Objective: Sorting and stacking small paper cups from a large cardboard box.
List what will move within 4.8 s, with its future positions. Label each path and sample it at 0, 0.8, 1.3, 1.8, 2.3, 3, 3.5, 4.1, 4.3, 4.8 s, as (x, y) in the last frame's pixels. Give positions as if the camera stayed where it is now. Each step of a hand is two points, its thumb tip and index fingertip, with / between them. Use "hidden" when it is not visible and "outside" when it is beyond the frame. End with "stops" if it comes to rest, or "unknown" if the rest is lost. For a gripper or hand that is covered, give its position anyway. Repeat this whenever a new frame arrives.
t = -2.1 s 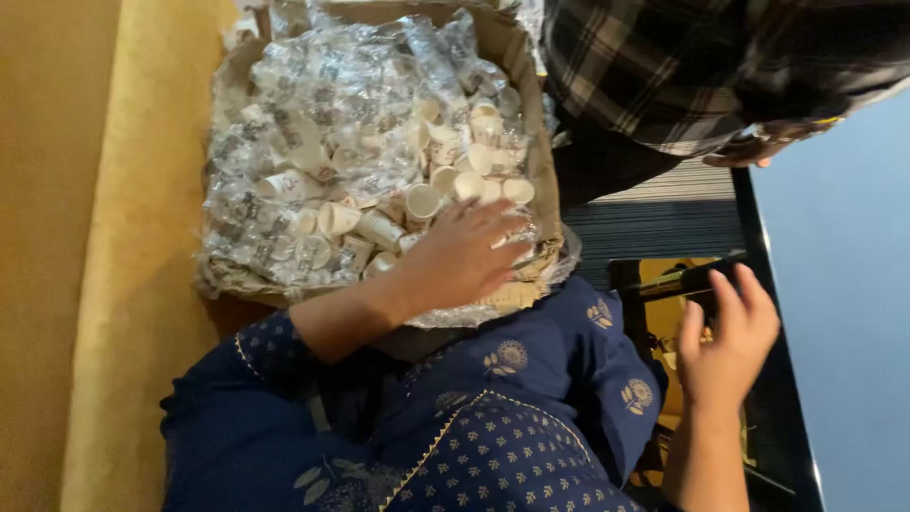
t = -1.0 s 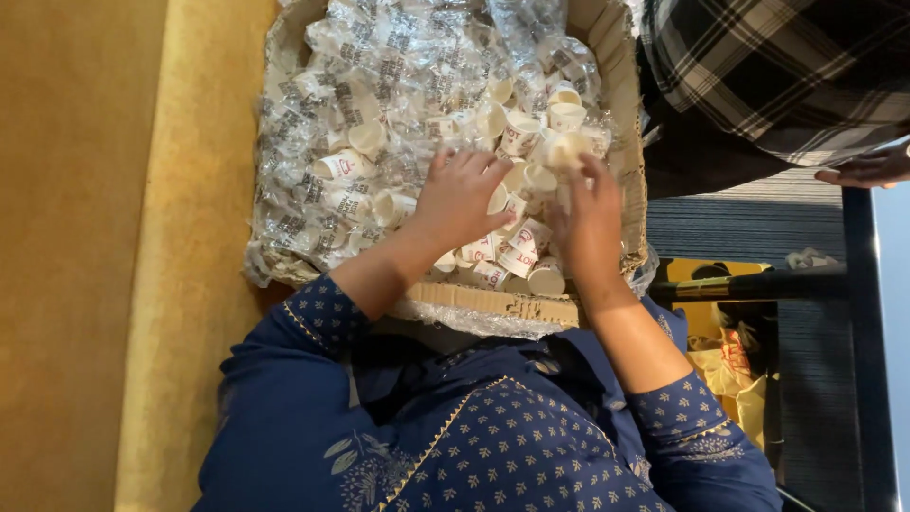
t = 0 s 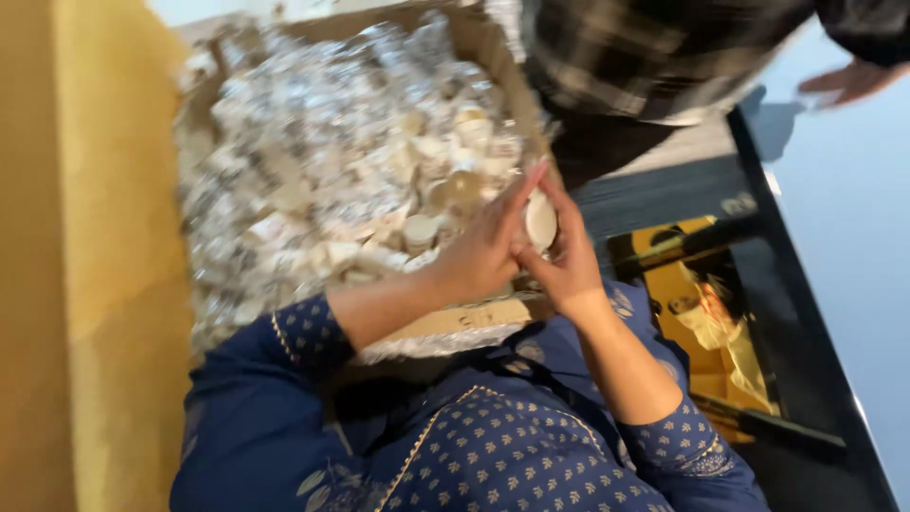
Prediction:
stack of white paper cups: hidden hidden hidden hidden hidden hidden (565, 179) (402, 205) (410, 211) (434, 219)
small white paper cup: (537, 222) (864, 277) (858, 264) (858, 264) (858, 264) (858, 264) hidden hidden hidden hidden
small white paper cup: hidden (455, 276) (449, 256) (475, 236) (480, 237) (894, 257) hidden hidden hidden hidden
small white paper cup: hidden hidden hidden hidden hidden hidden hidden (466, 167) (479, 158) (444, 212)
left hand: (532, 246)/(527, 164) (460, 257)/(454, 253) (440, 225)/(450, 226) (479, 249)/(472, 206) (479, 253)/(471, 217) (475, 270)/(476, 221) (484, 231)/(457, 149) (423, 216)/(383, 177) (432, 221)/(396, 177) (451, 238)/(429, 191)
right hand: (521, 245)/(552, 184) (820, 272)/outside (448, 290)/(446, 238) (467, 273)/(502, 203) (486, 266)/(507, 218) (868, 261)/outside (553, 201)/(575, 152) (459, 185)/(458, 161) (472, 182)/(468, 152) (456, 227)/(434, 206)

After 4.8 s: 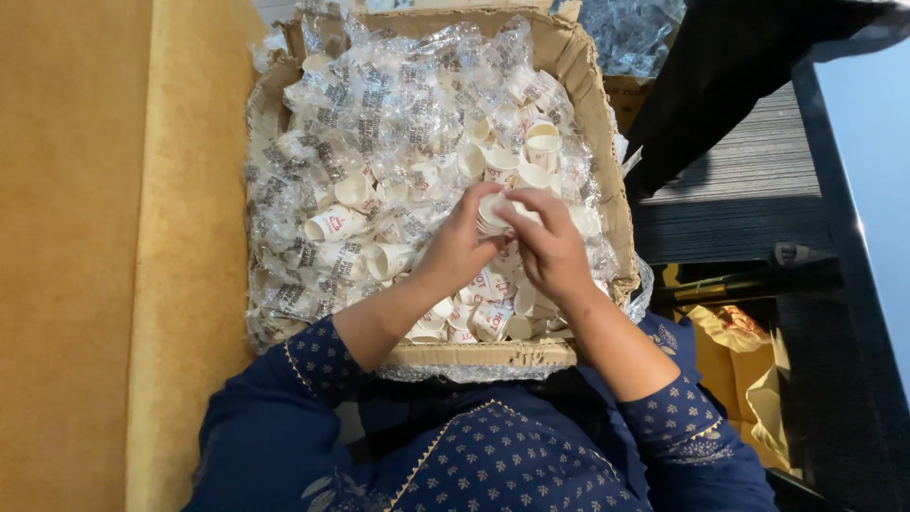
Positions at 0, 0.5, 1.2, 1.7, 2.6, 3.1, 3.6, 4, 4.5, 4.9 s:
stack of white paper cups: (493, 215) (491, 215) (503, 218) (478, 252) (476, 207) (481, 210) (493, 216) (494, 219) (489, 211) (484, 208)
left hand: (507, 238)/(494, 184) (506, 235)/(484, 190) (519, 240)/(505, 191) (497, 263)/(470, 231) (497, 226)/(470, 185) (498, 231)/(479, 186) (509, 236)/(491, 195) (506, 240)/(499, 185) (506, 224)/(481, 185) (502, 222)/(479, 183)
right hand: (517, 229)/(501, 204) (543, 207)/(544, 199) (542, 221)/(531, 203) (525, 262)/(520, 237) (538, 180)/(543, 175) (508, 212)/(507, 203) (522, 216)/(522, 208) (513, 220)/(513, 213) (517, 223)/(522, 199) (521, 226)/(525, 217)

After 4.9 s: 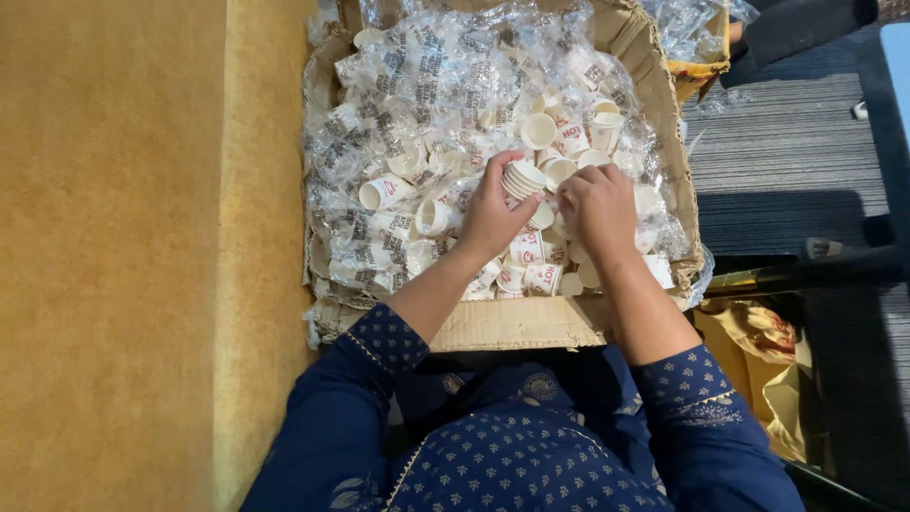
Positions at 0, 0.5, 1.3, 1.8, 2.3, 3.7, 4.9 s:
stack of white paper cups: (520, 181) (513, 183) (513, 187) (540, 210) (506, 193) (509, 189) (510, 197)
small white paper cup: hidden (549, 205) (551, 187) (563, 186) hidden hidden hidden
left hand: (539, 196)/(517, 155) (530, 196)/(508, 156) (539, 213)/(505, 159) (562, 235)/(537, 159) (536, 218)/(511, 162) (528, 208)/(511, 155) (534, 218)/(515, 153)
right hand: (556, 202)/(561, 193) (546, 219)/(548, 212) (555, 201)/(559, 194) (590, 192)/(590, 190) (577, 163)/(580, 155) (549, 188)/(543, 175) (559, 183)/(570, 178)

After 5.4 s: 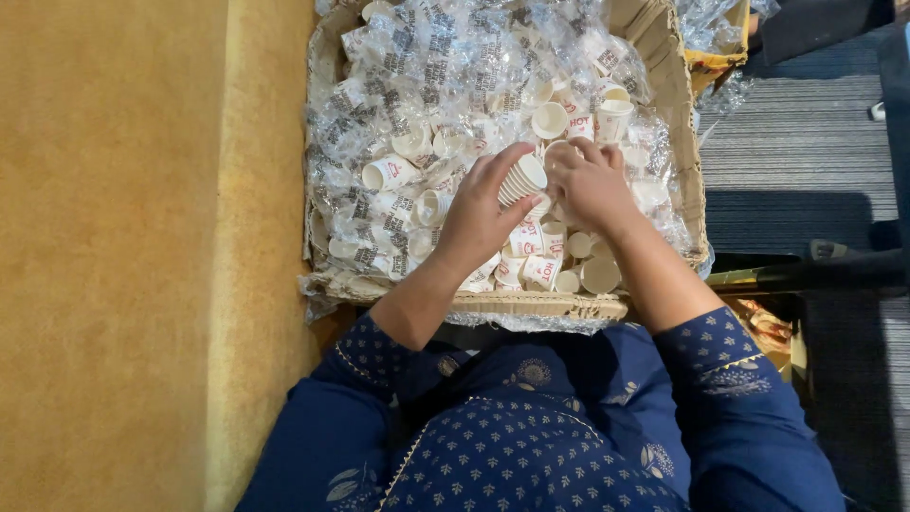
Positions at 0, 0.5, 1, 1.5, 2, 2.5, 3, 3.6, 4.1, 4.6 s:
stack of white paper cups: (520, 179) (520, 182) (528, 187) (521, 182) (537, 182) stops
small white paper cup: hidden hidden hidden hidden (575, 207) (579, 197) (564, 151) hidden hidden hidden
right hand: (561, 194)/(555, 194) (593, 168)/(606, 146) (571, 154)/(563, 142) (586, 136)/(581, 124) (573, 173)/(569, 159) (578, 213)/(590, 193) (575, 191)/(560, 174) (597, 152)/(591, 141) (587, 181)/(571, 166) (680, 167)/(702, 138)

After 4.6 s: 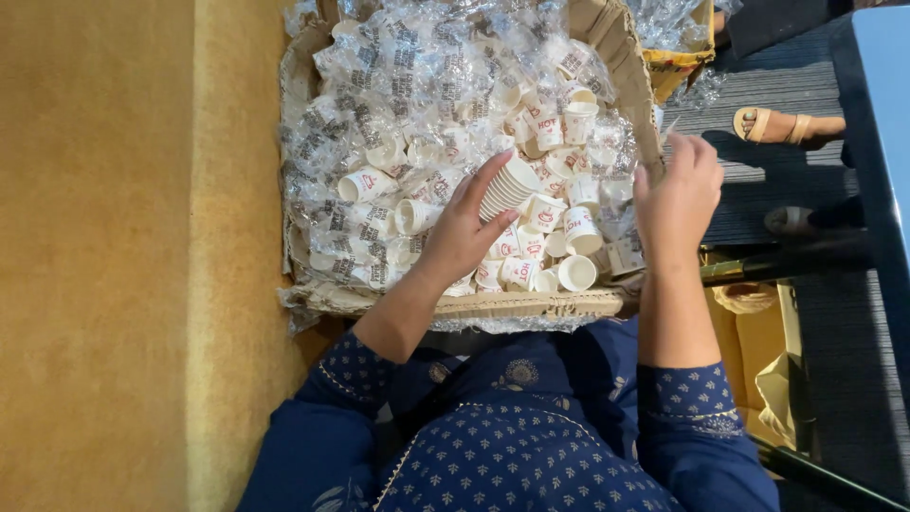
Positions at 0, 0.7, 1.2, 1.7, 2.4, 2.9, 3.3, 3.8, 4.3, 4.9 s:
stack of white paper cups: (506, 189) (518, 196) (512, 192) (503, 190) (493, 192) (504, 176) (499, 169) (503, 186) (500, 165) (503, 185)
small white paper cup: hidden hidden hidden hidden hidden hidden hidden hidden (542, 184) (573, 152)
left hand: (516, 214)/(507, 154) (527, 218)/(518, 158) (519, 227)/(526, 167) (511, 226)/(506, 149) (504, 222)/(491, 154) (504, 212)/(507, 140) (509, 203)/(495, 136) (511, 221)/(505, 144) (500, 194)/(490, 131) (505, 209)/(502, 149)
right hand: (645, 167)/(664, 139) (649, 195)/(668, 193) (566, 175)/(562, 175) (562, 169)/(564, 164) (556, 145)/(549, 144) (547, 182)/(534, 170) (552, 213)/(550, 198) (532, 197)/(526, 168) (546, 202)/(535, 176) (597, 159)/(601, 147)

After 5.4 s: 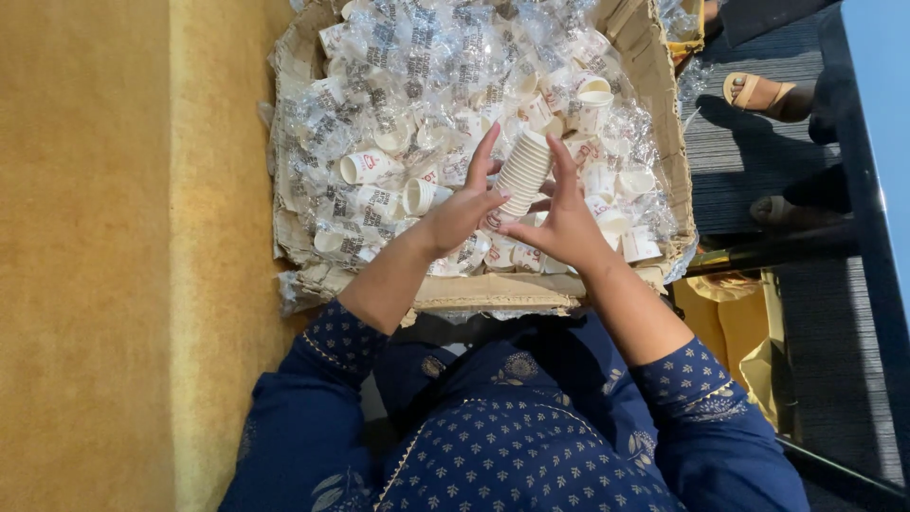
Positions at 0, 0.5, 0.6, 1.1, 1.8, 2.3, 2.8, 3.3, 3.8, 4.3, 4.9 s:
stack of white paper cups: (520, 176) (546, 167) (584, 154) (626, 141) (537, 188) (524, 195) (582, 155) (580, 157) (575, 158) (573, 162) (521, 200)
small white paper cup: hidden hidden hidden (510, 129) (499, 108) (518, 160) hidden hidden hidden hidden hidden
left hand: (509, 196)/(495, 130) (528, 204)/(520, 135) (513, 180)/(507, 138) (490, 155)/(507, 119) (504, 134)/(489, 75) (519, 172)/(503, 159) (497, 177)/(492, 171) (504, 178)/(507, 167) (513, 179)/(512, 175) (516, 178)/(511, 151) (510, 191)/(516, 175)
right hand: (501, 230)/(553, 134) (521, 208)/(581, 131) (548, 186)/(627, 121) (582, 161)/(680, 121) (526, 222)/(546, 144) (512, 233)/(555, 139) (552, 181)/(619, 121) (549, 184)/(618, 120) (545, 187)/(611, 122) (543, 189)/(606, 126) (510, 243)/(534, 160)

